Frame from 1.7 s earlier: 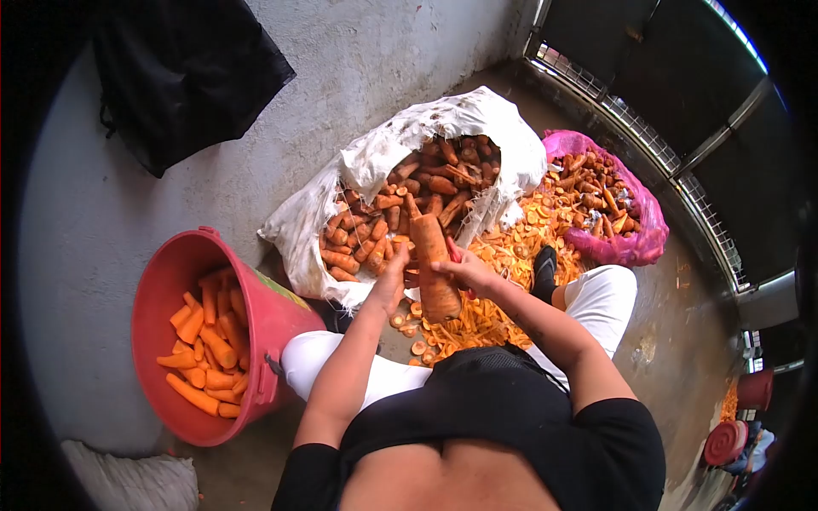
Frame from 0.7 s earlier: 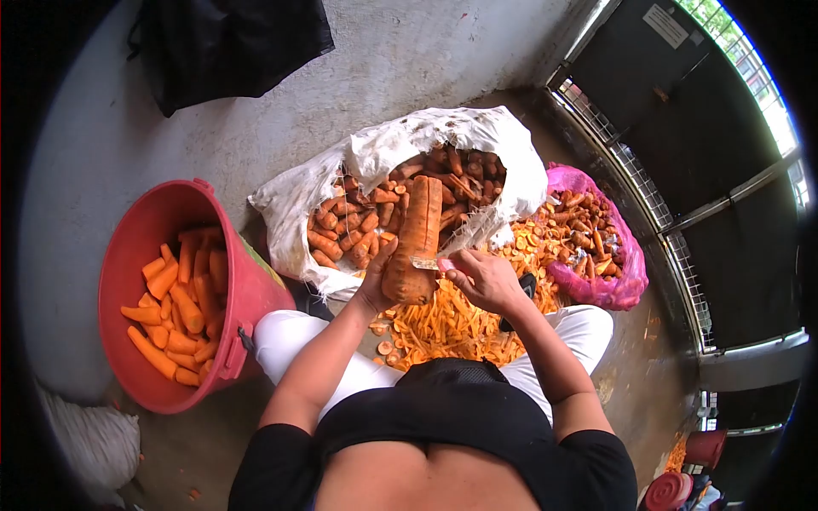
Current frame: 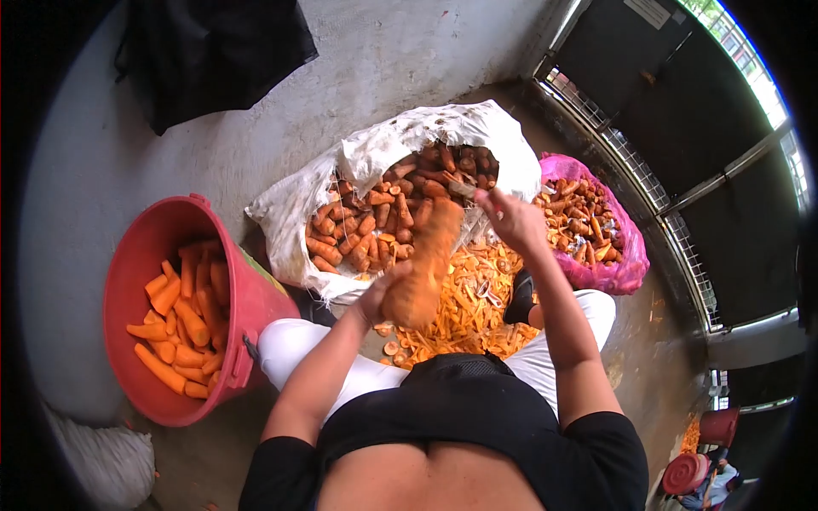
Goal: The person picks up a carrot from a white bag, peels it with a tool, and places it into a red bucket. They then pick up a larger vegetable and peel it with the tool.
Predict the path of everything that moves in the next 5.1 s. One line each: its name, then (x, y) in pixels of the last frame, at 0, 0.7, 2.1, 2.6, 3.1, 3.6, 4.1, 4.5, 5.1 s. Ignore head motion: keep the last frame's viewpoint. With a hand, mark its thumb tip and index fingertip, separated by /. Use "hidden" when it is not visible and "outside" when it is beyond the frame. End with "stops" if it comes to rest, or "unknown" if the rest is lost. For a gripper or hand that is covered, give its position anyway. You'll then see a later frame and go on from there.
large thick carrot: (424, 266) (433, 262) (417, 247) (437, 263) (428, 268) (420, 274) (415, 248) (423, 263) (403, 243)
red-handled knife: (479, 195) (494, 192) (461, 215) (486, 242) (476, 198) (458, 207) (441, 235) (476, 192) (435, 261)
left hand: (406, 262)/(433, 265) (414, 255)/(440, 262) (397, 247)/(427, 253) (421, 270)/(438, 271) (399, 262)/(440, 276) (394, 269)/(436, 277) (401, 263)/(421, 252) (402, 284)/(426, 264) (381, 232)/(416, 233)
right hand: (477, 201)/(495, 209) (481, 194)/(497, 204) (454, 212)/(461, 212) (470, 253)/(480, 222) (462, 215)/(451, 199) (447, 219)/(444, 209) (446, 242)/(460, 238) (480, 192)/(491, 205) (444, 269)/(448, 265)

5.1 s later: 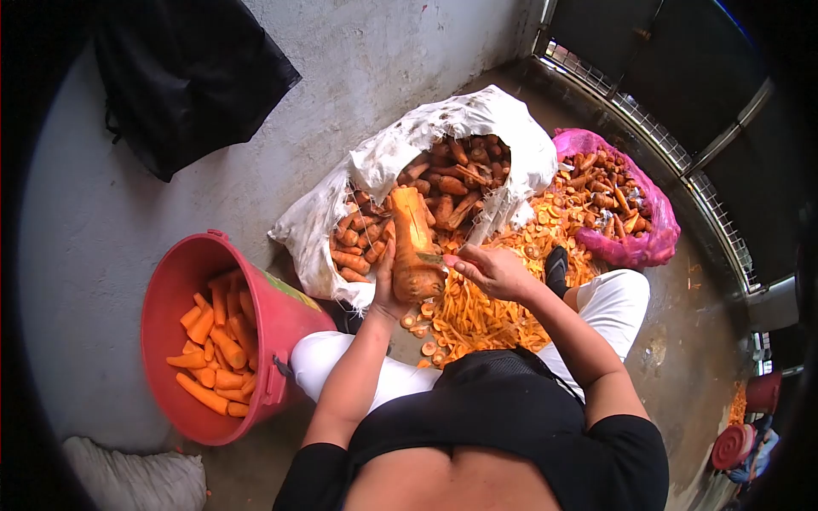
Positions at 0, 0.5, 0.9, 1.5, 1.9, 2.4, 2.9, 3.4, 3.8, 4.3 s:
large thick carrot: (414, 247) (423, 254) (446, 275) (427, 255) (427, 259) (426, 261) (446, 266) (436, 251) (441, 261) (433, 257)
red-handled knife: (449, 261) (447, 253) (507, 188) (449, 259) (451, 258) (450, 243) (514, 202) (465, 237) (471, 229) (464, 230)
left hand: (390, 239)/(427, 234) (397, 244)/(436, 242) (422, 267)/(450, 266) (402, 250)/(438, 247) (405, 273)/(438, 260) (398, 269)/(441, 261) (440, 288)/(449, 264) (445, 291)/(424, 242) (450, 290)/(436, 247) (444, 281)/(436, 249)
right hand: (457, 268)/(463, 262) (450, 258)/(463, 250) (504, 187)/(515, 191) (455, 262)/(469, 263) (457, 261)/(472, 260) (454, 251)/(468, 245) (510, 196)/(505, 205) (440, 236)/(447, 248) (449, 249)/(454, 246) (444, 253)/(450, 234)

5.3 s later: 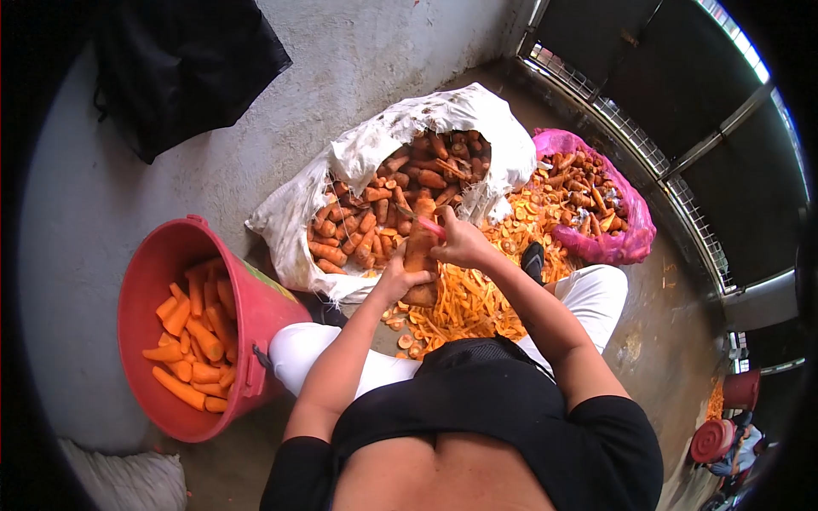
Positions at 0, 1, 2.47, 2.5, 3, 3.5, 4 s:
large thick carrot: (421, 252) (407, 245) (407, 247) (406, 247) (405, 247) (402, 248) (413, 257)
red-handled knife: (431, 226) (447, 230) (456, 198) (454, 200) (444, 233) (431, 262) (444, 231)
left hand: (432, 276)/(422, 244) (393, 255)/(422, 248) (384, 245)/(425, 247) (383, 244)/(424, 245) (386, 234)/(417, 233) (380, 235)/(415, 234) (395, 244)/(426, 244)
right hand: (432, 252)/(446, 223) (427, 241)/(426, 225) (458, 206)/(451, 201) (456, 208)/(449, 203) (453, 240)/(450, 230) (438, 269)/(443, 261) (450, 237)/(457, 232)

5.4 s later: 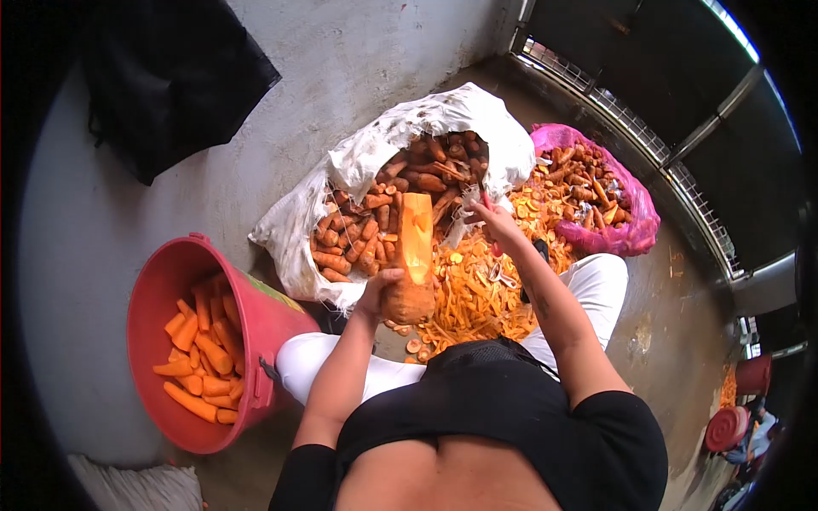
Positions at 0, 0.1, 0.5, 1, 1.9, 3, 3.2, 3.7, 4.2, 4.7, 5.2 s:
large thick carrot: (412, 259) (410, 258) (413, 270) (413, 271) (399, 248) (405, 257) (413, 265) (411, 261) (412, 263) (419, 271) (412, 264)
red-handled knife: (487, 204) (473, 206) (463, 175) (440, 227) (454, 220) (428, 258) (445, 230) (434, 263) (434, 262) (450, 238) (438, 272)
left hand: (399, 273)/(431, 264) (396, 266)/(427, 260) (398, 286)/(430, 272) (400, 284)/(427, 267) (386, 247)/(410, 240) (385, 244)/(418, 243) (394, 252)/(422, 249) (391, 246)/(425, 245) (390, 250)/(421, 243) (401, 257)/(430, 255) (391, 248)/(425, 247)
right hand: (470, 204)/(467, 209) (448, 213)/(452, 199) (453, 175)/(462, 178) (443, 232)/(461, 230) (458, 218)/(451, 240) (432, 262)/(445, 258) (446, 235)/(464, 237) (440, 267)/(450, 263) (440, 267)/(455, 263) (455, 243)/(467, 242) (442, 275)/(458, 272)

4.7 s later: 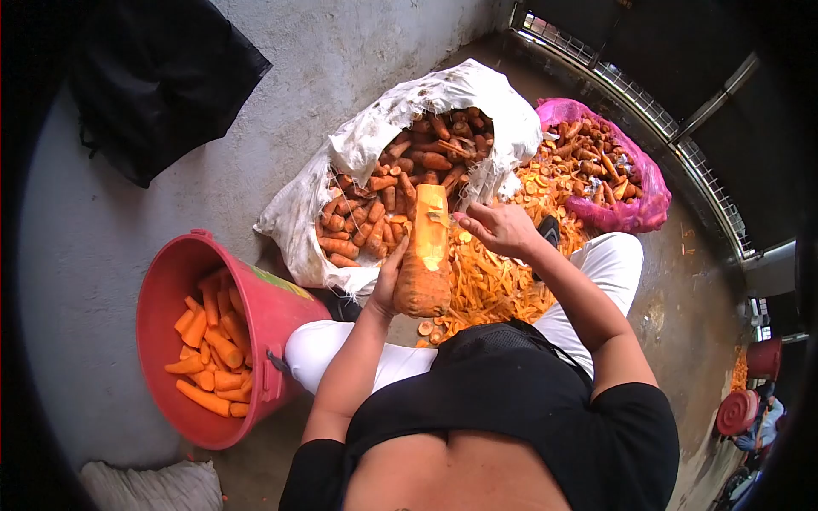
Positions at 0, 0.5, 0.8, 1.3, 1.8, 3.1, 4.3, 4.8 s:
large thick carrot: (426, 253) (418, 245) (419, 249) (417, 250) (420, 250) (426, 256) (433, 247) (431, 235)
red-handled knife: (456, 217) (444, 252) (444, 247) (440, 243) (447, 230) (517, 191) (460, 184) (506, 211)
left hand: (406, 239)/(436, 235) (395, 230)/(430, 228) (398, 234)/(432, 232) (395, 233)/(427, 232) (402, 233)/(433, 234) (412, 238)/(435, 245) (422, 232)/(446, 238) (409, 213)/(449, 225)
right hand: (461, 222)/(474, 221) (449, 256)/(466, 252) (449, 253)/(462, 250) (446, 248)/(469, 247) (453, 235)/(465, 231) (516, 185)/(514, 204) (437, 192)/(457, 169) (495, 215)/(501, 212)

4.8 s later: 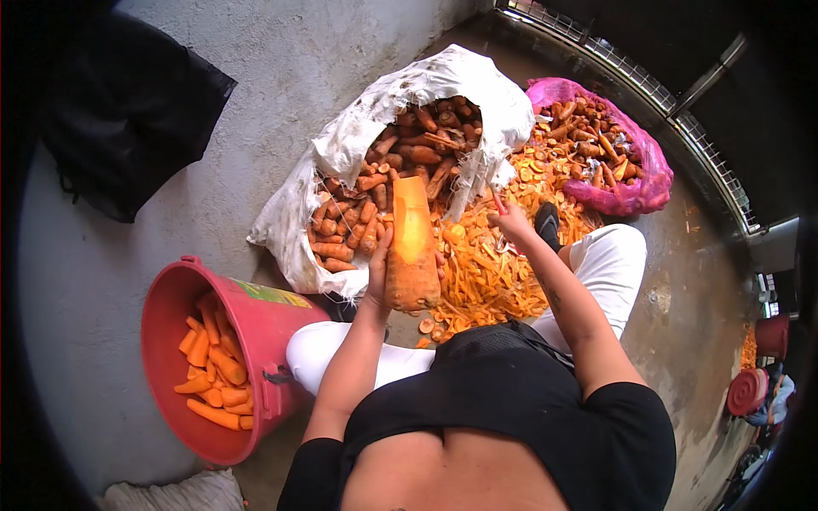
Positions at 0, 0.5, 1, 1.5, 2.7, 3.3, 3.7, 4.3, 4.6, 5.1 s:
large thick carrot: (413, 247) (421, 232) (424, 227) (411, 237) (407, 231) (386, 245) (390, 262) stops
red-handled knife: (498, 204) (484, 208) (483, 203) (468, 247) (461, 260) stops
metal loop peeler: hidden hidden hidden hidden (492, 203) (477, 180) (448, 239) (406, 275) stops
left hand: (388, 227)/(431, 234) (397, 213)/(433, 217) (397, 209)/(435, 213) (403, 221)/(418, 226) (385, 218)/(417, 216) (362, 236)/(395, 228) (364, 251)/(399, 241) (363, 249)/(393, 238) (368, 252)/(394, 241) (371, 256)/(399, 246)
right hand: (486, 211)/(493, 207) (481, 209)/(476, 214) (482, 206)/(477, 213) (472, 246)/(484, 231) (495, 206)/(494, 205) (489, 190)/(481, 194) (438, 208)/(449, 223) (387, 245)/(414, 249) stops

